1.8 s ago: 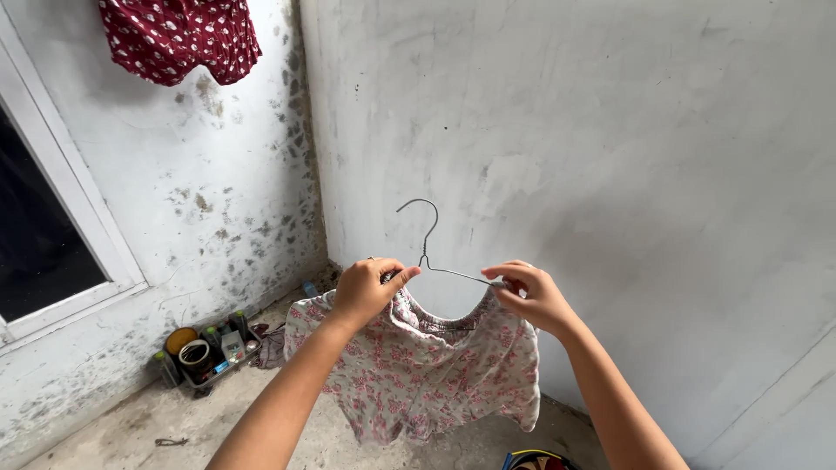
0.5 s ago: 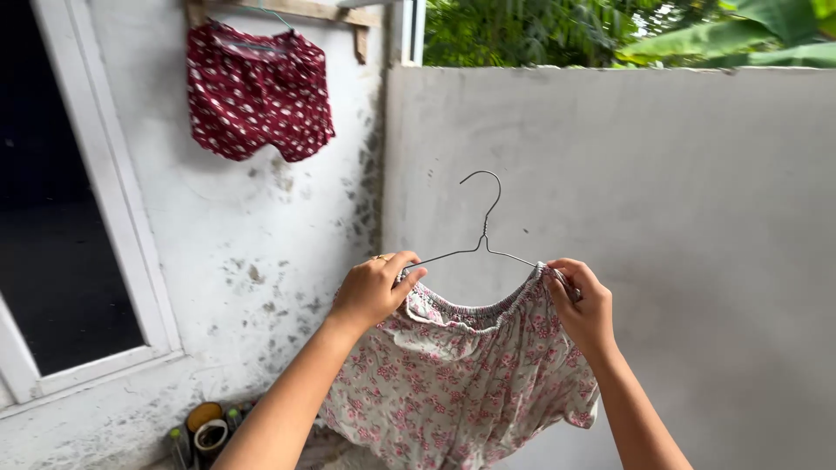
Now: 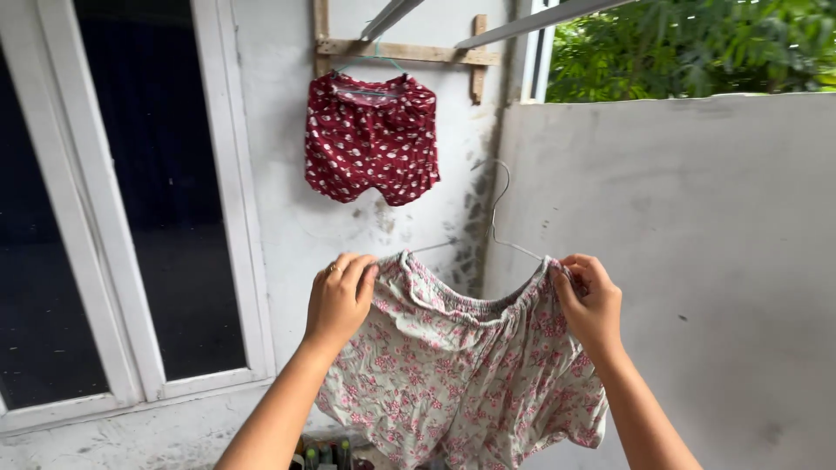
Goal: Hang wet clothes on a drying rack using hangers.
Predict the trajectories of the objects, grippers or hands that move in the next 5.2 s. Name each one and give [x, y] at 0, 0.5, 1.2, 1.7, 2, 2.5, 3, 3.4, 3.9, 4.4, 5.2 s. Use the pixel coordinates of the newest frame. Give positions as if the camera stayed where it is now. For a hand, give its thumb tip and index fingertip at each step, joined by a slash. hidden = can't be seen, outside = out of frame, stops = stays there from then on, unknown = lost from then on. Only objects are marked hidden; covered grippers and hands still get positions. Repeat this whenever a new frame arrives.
pale floral shorts: [464, 372] [392, 247] [399, 159] [382, 117] [371, 129] [374, 126] [374, 126] hidden hidden hidden hidden
silver wire hanger: [492, 240] [416, 146] [410, 84] [394, 32] [381, 42] [385, 52] hidden hidden hidden hidden hidden
left hand: [372, 268]/[370, 258] [313, 171]/[317, 172] [347, 119]/[340, 102] [331, 57]/[318, 39] [321, 75]/[308, 61] [375, 124]/[367, 104] [501, 281]/[503, 262] outside outside unknown
right hand: [557, 270]/[564, 262] [470, 173]/[477, 168] [446, 104]/[450, 98] [428, 50]/[430, 45] [414, 56]/[416, 52] [433, 122]/[435, 107] [542, 299]/[554, 283] outside outside unknown

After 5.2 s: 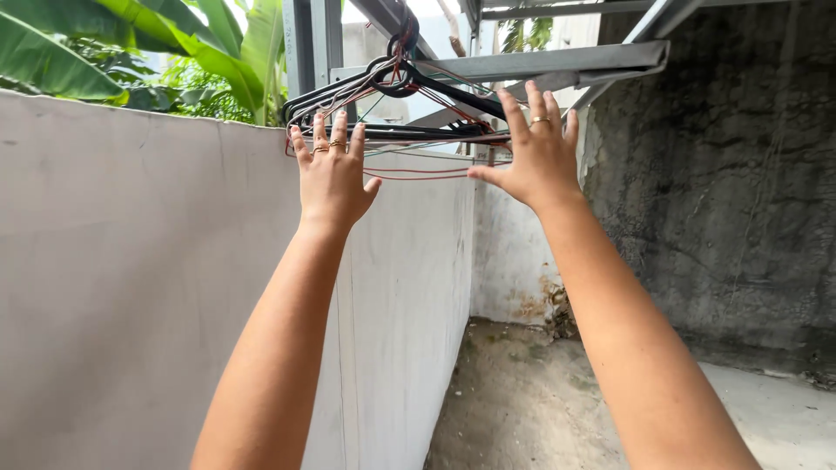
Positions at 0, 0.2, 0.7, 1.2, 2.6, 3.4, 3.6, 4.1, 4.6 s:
bunch of assorted hangers: [402, 115] [402, 115] [422, 111] [459, 95] [504, 263] outside outside outside outside
left hand: [375, 181]/[358, 125] [368, 176]/[342, 114] [372, 155]/[330, 84] [422, 147]/[376, 69] [438, 248]/[444, 213] outside outside outside outside
right hand: [472, 175]/[502, 92] [457, 171]/[472, 71] [509, 125]/[508, 63] [542, 75]/[528, 18] [595, 320]/[626, 277] outside outside outside outside

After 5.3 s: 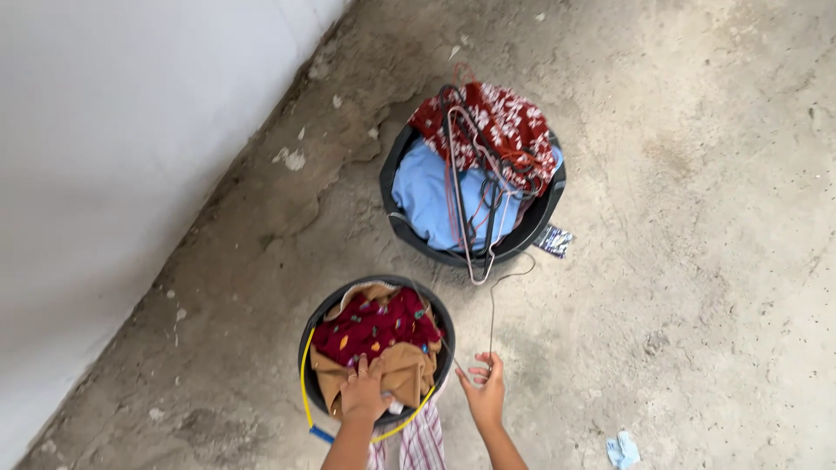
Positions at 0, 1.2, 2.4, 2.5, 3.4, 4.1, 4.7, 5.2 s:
thin dark wire hanger: [481, 307] [445, 351] [543, 370] [531, 388] [504, 347] [514, 365] [483, 344] [519, 351]
maroon shorts with colorful print: [376, 326] [370, 359] outside outside [385, 417] [413, 393] [390, 394] [374, 403]
left hand: [393, 396]/[382, 354] [386, 394]/[383, 376] [348, 438]/[387, 424] [357, 411]/[373, 392] [371, 457]/[372, 442] [384, 394]/[387, 384] [356, 358]/[328, 354] [440, 421]/[448, 410]
right hand: [457, 369]/[487, 349] [427, 433]/[457, 415] outside outside [476, 442]/[502, 431] [491, 465]/[518, 454] [465, 441]/[491, 424] [490, 434]/[518, 427]

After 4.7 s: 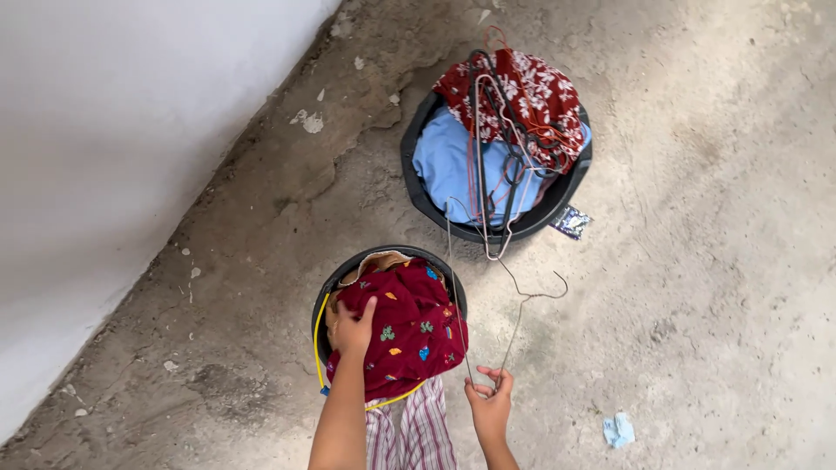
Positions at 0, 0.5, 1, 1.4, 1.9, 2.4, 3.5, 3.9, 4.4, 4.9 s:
thin dark wire hanger: [490, 298] [522, 306] [498, 288] [506, 292] [505, 292] [500, 291] [496, 278] [499, 288] [492, 277] [498, 276]
maroon shorts with colorful print: [405, 329] [404, 331] [417, 324] [406, 328] [422, 327] [403, 318] [424, 324] [421, 330] [371, 314] [368, 308]
left hand: [371, 304]/[344, 299] [446, 362]/[454, 353] [402, 332]/[393, 313] [410, 371]/[420, 361] [387, 357]/[366, 325] [360, 354]/[350, 352] [426, 388]/[423, 380] [391, 416]/[394, 402] [321, 364]/[300, 342] [398, 330]/[401, 321]
right hand: [468, 381]/[492, 369] [490, 378]/[517, 373] [474, 364]/[499, 356] [478, 365]/[504, 359] [478, 368]/[504, 361] [473, 366]/[498, 360] [464, 349]/[487, 345] [471, 361]/[495, 355] [463, 354]/[487, 348] [467, 346]/[491, 343]

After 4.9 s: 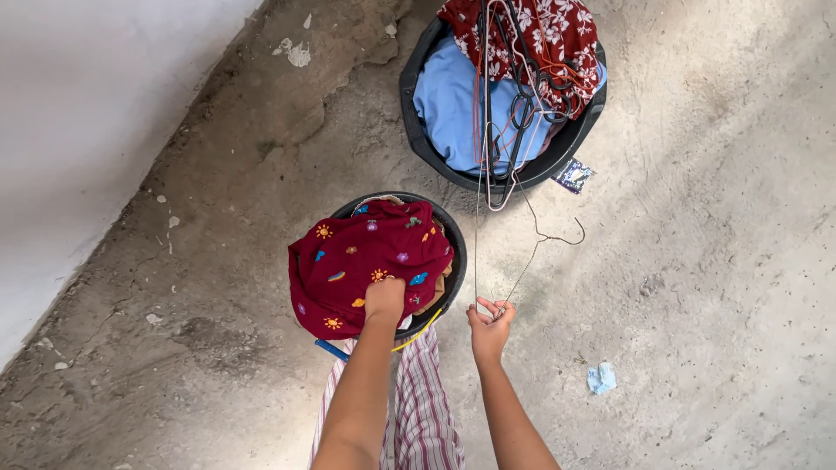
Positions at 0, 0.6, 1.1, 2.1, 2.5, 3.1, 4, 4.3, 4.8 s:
thin dark wire hanger: [507, 232] [536, 243] [503, 241] [505, 304] [538, 327] [737, 466] hidden hidden hidden
maroon shorts with colorful print: [366, 265] [423, 295] [386, 272] [374, 290] [313, 379] hidden hidden hidden hidden
left hand: [398, 288]/[401, 279] [443, 366]/[438, 357] [363, 319]/[350, 296] [361, 282]/[348, 262] [358, 426]/[367, 429] unknown
right hand: [472, 305]/[496, 301] [489, 318]/[508, 313] [464, 312]/[490, 309] [498, 395]/[540, 376] unknown

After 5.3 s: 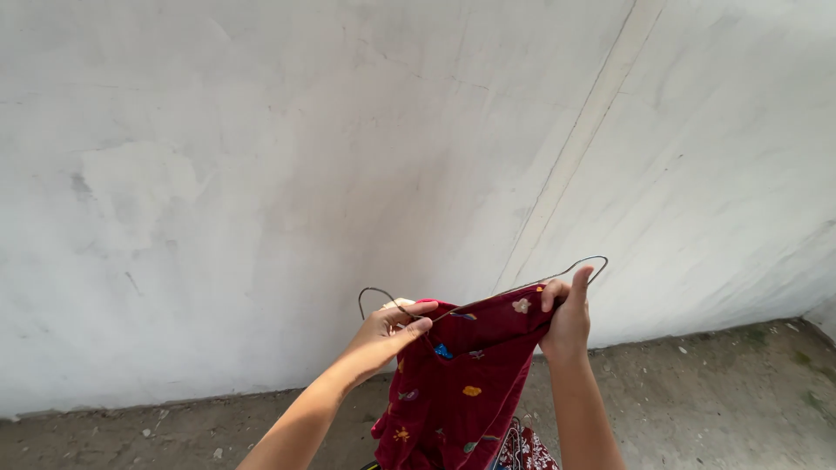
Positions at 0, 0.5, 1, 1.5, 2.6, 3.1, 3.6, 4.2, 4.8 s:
thin dark wire hanger: [477, 304] [492, 291] [509, 306] [459, 352] [304, 419] outside outside outside outside
maroon shorts with colorful print: [457, 385] [469, 384] [517, 406] [472, 427] outside outside outside outside outside
left hand: [425, 316]/[435, 308] [392, 398]/[389, 371] [390, 422]/[394, 415] [386, 338]/[423, 354] [245, 435]/[252, 419] outside outside outside outside
right hand: [593, 271]/[551, 307] [642, 271]/[600, 313] [740, 290]/[695, 348] [663, 284]/[620, 342] [409, 332]/[385, 355] [270, 406]/[262, 406] [65, 466]/[62, 448] outside outside

